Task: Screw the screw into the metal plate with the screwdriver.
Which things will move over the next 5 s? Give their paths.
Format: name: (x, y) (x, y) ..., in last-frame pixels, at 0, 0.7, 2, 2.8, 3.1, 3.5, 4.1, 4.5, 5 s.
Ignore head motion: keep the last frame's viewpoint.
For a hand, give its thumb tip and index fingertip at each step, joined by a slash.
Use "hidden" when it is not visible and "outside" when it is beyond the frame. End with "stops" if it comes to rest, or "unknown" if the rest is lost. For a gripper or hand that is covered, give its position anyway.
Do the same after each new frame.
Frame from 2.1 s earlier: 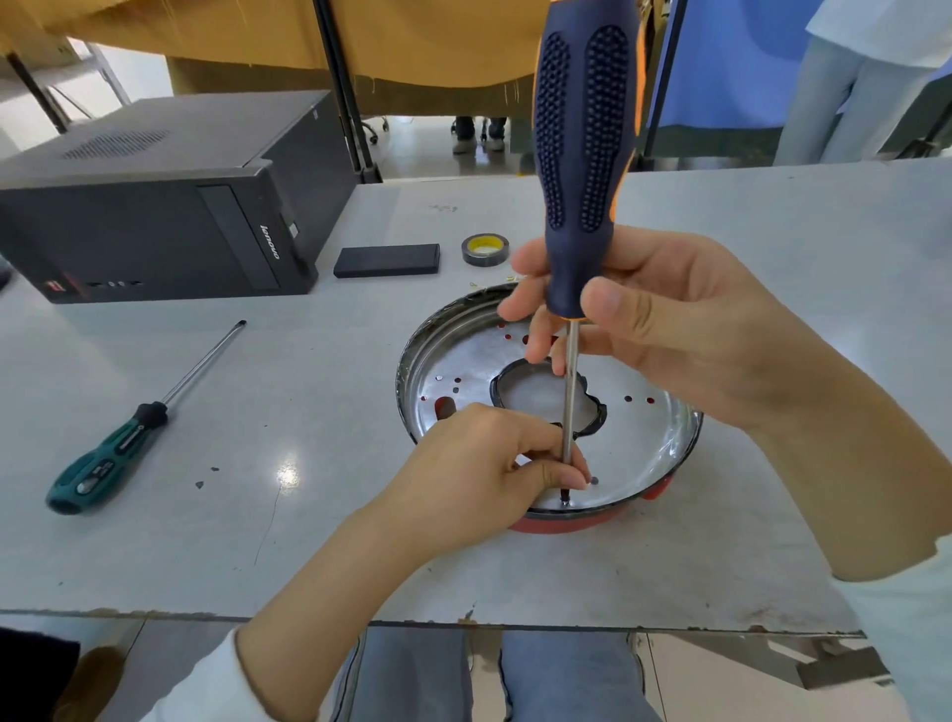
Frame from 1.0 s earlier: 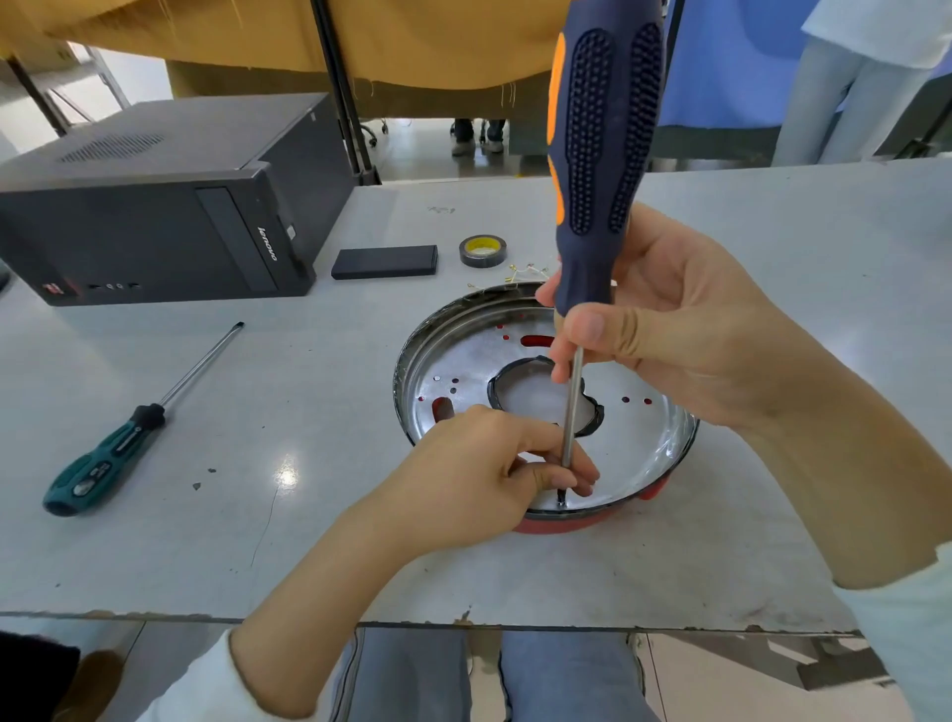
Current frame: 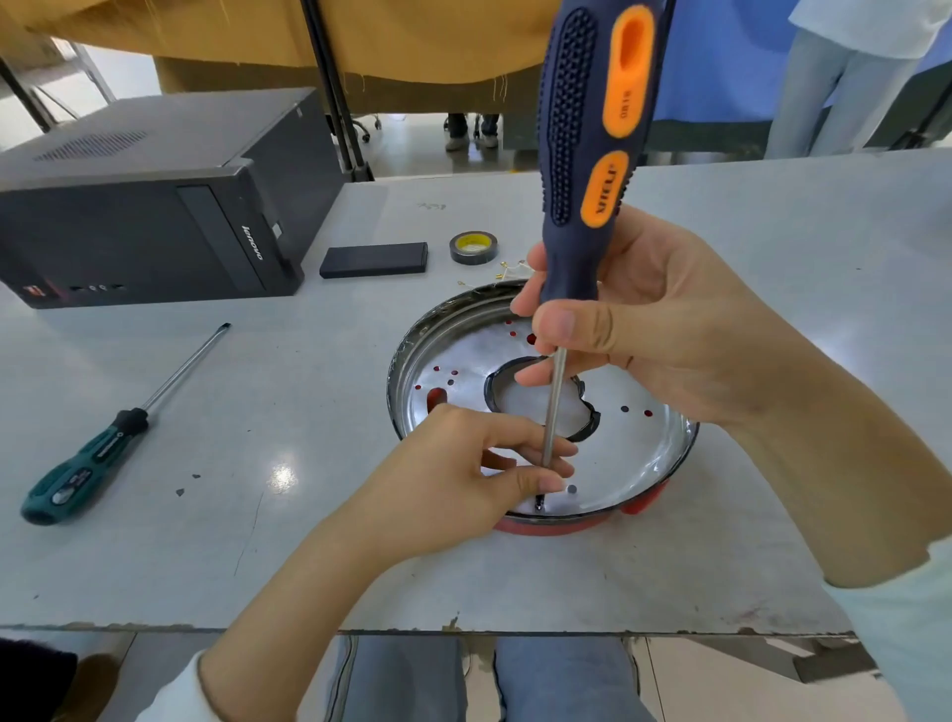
navy and orange screwdriver: (576, 246) (560, 251) (440, 200) (438, 204) (413, 209) (417, 212) (420, 196) (423, 200) (440, 205)
round metal plate with red base: (541, 402) (541, 402) (515, 394) (524, 406) (520, 405) (522, 409) (529, 412) (521, 407) (534, 418)
small screw: (538, 511) (538, 510) (397, 418) (392, 406) (377, 408) (378, 417) (379, 406) (387, 415) (388, 421)
left hand: (555, 476)/(577, 467) (543, 470)/(556, 469) (394, 379)/(419, 325) (401, 382)/(431, 332) (403, 380)/(428, 313) (404, 383)/(428, 324) (410, 391)/(438, 326) (407, 385)/(436, 317) (412, 382)/(446, 339)
right hand: (550, 328)/(529, 266) (543, 317)/(507, 276) (415, 262)/(370, 247) (419, 256)/(395, 255) (370, 275)/(372, 252) (374, 269)/(396, 252) (394, 268)/(374, 259) (395, 275)/(370, 245) (410, 271)/(394, 262)

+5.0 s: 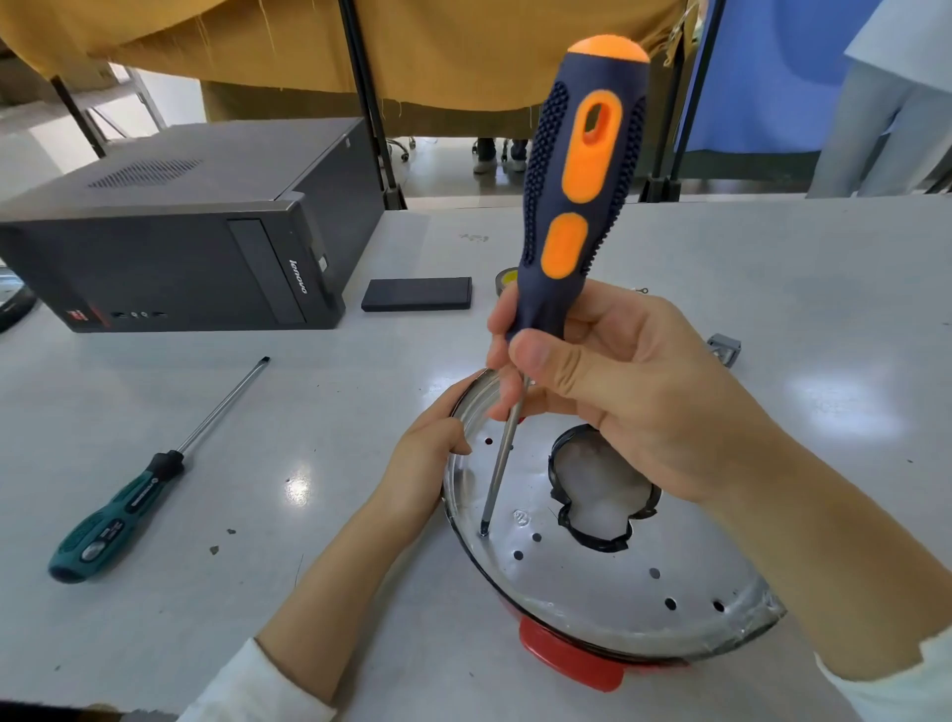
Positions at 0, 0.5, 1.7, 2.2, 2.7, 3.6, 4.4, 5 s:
navy and orange screwdriver: (552, 280) (542, 279) (523, 284) (542, 294) (546, 296) (545, 290) (563, 289) (531, 283)
round metal plate with red base: (611, 496) (612, 497) (582, 502) (601, 526) (613, 548) (608, 567) (587, 520) (587, 527)
small screw: (483, 534) (484, 539) (445, 537) (454, 547) (456, 554) (450, 548) (432, 503) (429, 508)
left hand: (470, 443)/(505, 394) (471, 469)/(513, 407) (430, 466)/(480, 429) (460, 430)/(496, 407) (477, 452)/(517, 430) (466, 481)/(528, 430) (440, 457)/(495, 382) (449, 457)/(496, 417)
right hand: (511, 353)/(492, 341) (517, 343)/(471, 307) (460, 355)/(461, 311) (484, 347)/(487, 312) (494, 349)/(484, 310) (490, 361)/(495, 318) (525, 311)/(488, 276) (465, 330)/(473, 321)

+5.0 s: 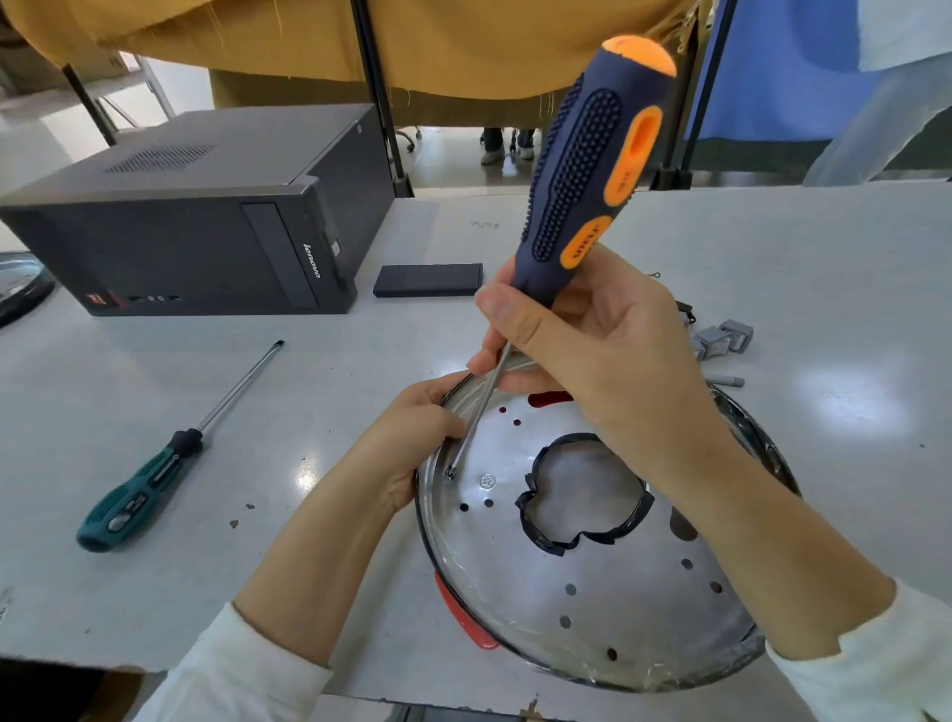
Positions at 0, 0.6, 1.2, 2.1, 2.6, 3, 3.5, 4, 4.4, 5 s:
navy and orange screwdriver: (550, 256) (568, 265) (608, 283) (563, 257) (534, 250) (425, 247) (459, 246) stops
small screw: (449, 475) (447, 475) (444, 473) (442, 473) (437, 470) (434, 470) stops
left hand: (462, 438)/(509, 398) (466, 435)/(503, 409) (464, 438)/(504, 387) (464, 435)/(504, 391) (458, 439)/(504, 391) (472, 418)/(501, 394) (462, 434)/(493, 405) (469, 428)/(501, 412) (468, 432)/(493, 418) (468, 428)/(500, 406)
right hand: (485, 302)/(492, 295) (520, 312)/(491, 293) (539, 318)/(502, 246) (511, 301)/(486, 260) (478, 289)/(471, 259) (382, 304)/(395, 280) (426, 297)/(386, 270) (394, 292)/(424, 268) (413, 305)/(383, 281) (402, 297)/(391, 270)

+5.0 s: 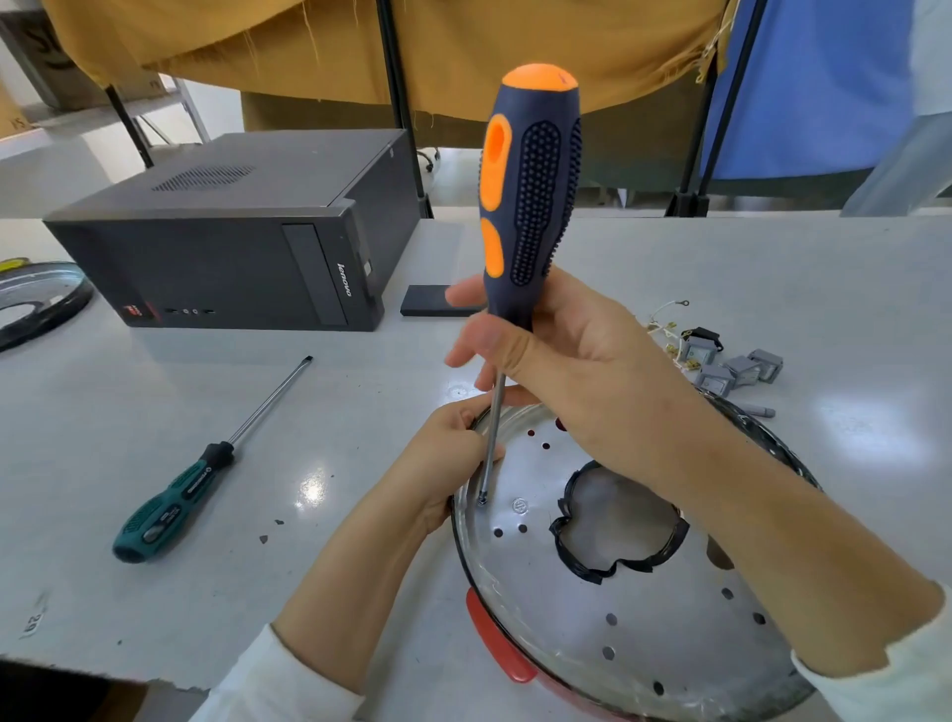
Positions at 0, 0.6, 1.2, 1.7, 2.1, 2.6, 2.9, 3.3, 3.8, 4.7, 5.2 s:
navy and orange screwdriver: (515, 280) (527, 280) (497, 276) (517, 275) (523, 279) (519, 278) (531, 285) (523, 291) (527, 285) (544, 291) (545, 287)
round metal plate with red base: (635, 536) (639, 537) (637, 538) (626, 532) (632, 590) (635, 571) stops
small screw: (482, 500) (484, 501) (487, 500) (490, 516) (495, 521) (493, 523) (490, 522) (494, 525) (490, 521) stops
left hand: (499, 451)/(536, 431) (498, 454)/(536, 433) (500, 454)/(534, 434) (468, 447)/(499, 448) (477, 446)/(519, 457) (478, 450)/(516, 454) (493, 530)/(504, 419) (508, 547)/(528, 460) stops
right hand: (460, 327)/(449, 300) (461, 342)/(486, 307) (453, 329)/(454, 313) (471, 321)/(472, 310) (477, 315)/(479, 310) (473, 319)/(473, 306) (490, 332)/(465, 298) (478, 349)/(473, 336) (491, 352)/(466, 293) (504, 359)/(468, 312) (491, 346)/(497, 313)

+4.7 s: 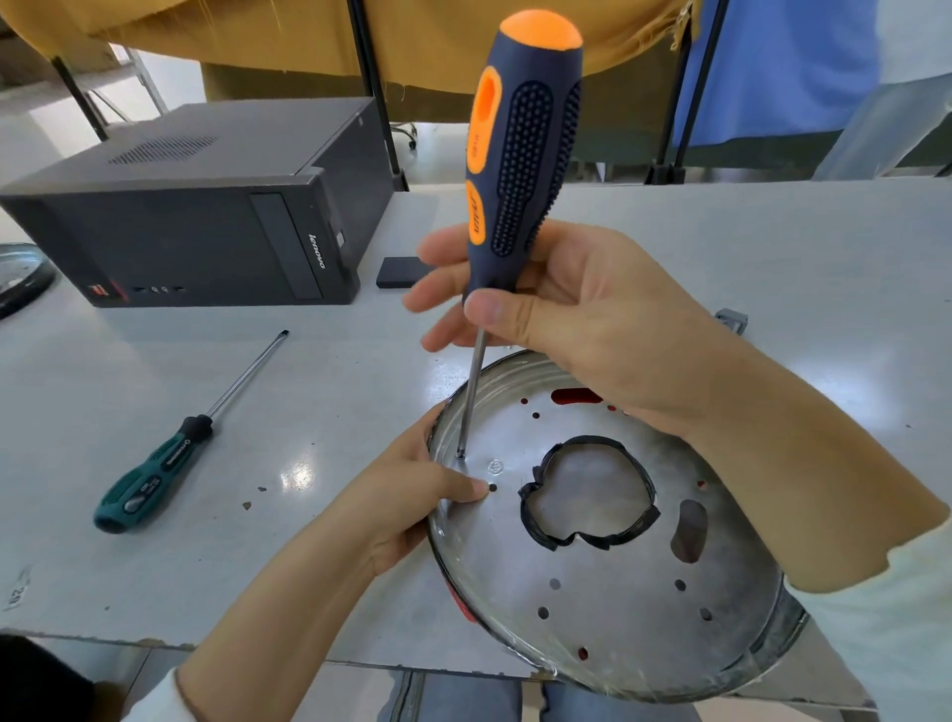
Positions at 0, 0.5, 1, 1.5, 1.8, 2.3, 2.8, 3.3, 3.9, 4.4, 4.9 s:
navy and orange screwdriver: (503, 235) (503, 232) (515, 250) (556, 240) (529, 243) (558, 250) (546, 250) (620, 256) (560, 231) (505, 254) (506, 254)
right hand: (466, 304)/(430, 259) (453, 291)/(459, 259) (453, 328)/(439, 317) (505, 303)/(468, 275) (473, 315)/(450, 289) (486, 302)/(457, 266) (470, 313)/(472, 303) (550, 304)/(511, 254) (487, 285)/(485, 288) (432, 327)/(459, 304) (429, 302)/(496, 289)

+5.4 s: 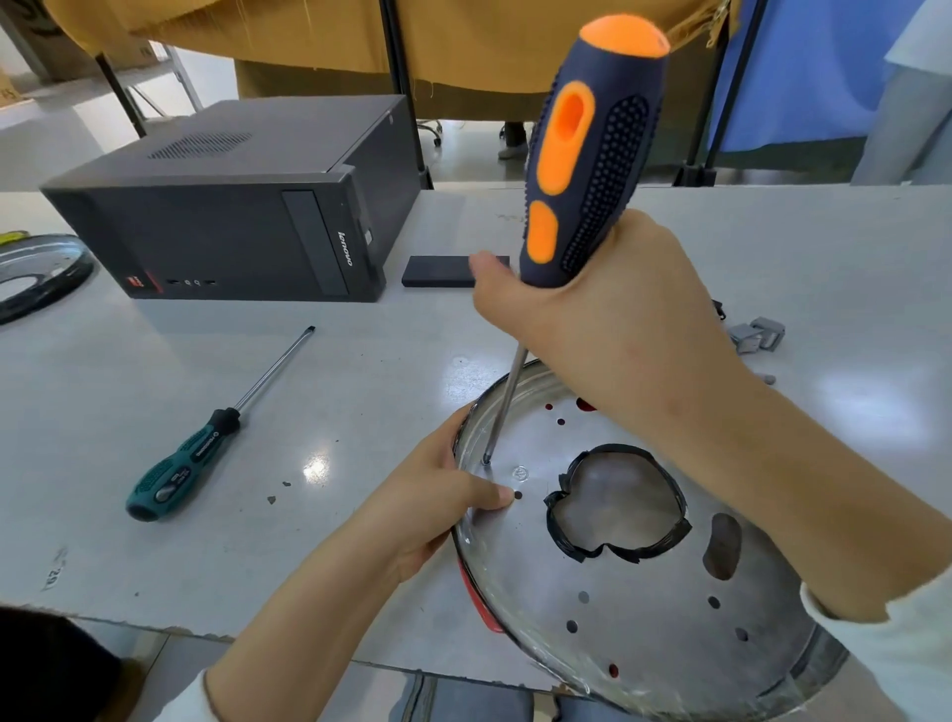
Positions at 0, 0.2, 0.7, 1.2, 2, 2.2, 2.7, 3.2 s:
navy and orange screwdriver: (559, 246) (575, 260) (585, 266) (569, 251) (645, 259) (745, 204) (694, 379) (674, 387)
left hand: (508, 503)/(523, 418) (509, 501)/(521, 419) (510, 502)/(525, 418) (510, 501)/(521, 417) (511, 500)/(520, 415) (511, 500)/(518, 415) (495, 391)/(521, 404) (532, 339)/(540, 335)
right hand: (477, 259)/(557, 309) (446, 312)/(516, 314) (489, 305)/(570, 294) (469, 294)/(534, 299) (558, 267)/(604, 302) (609, 221)/(651, 270) (622, 370)/(630, 362) (618, 396)/(624, 392)

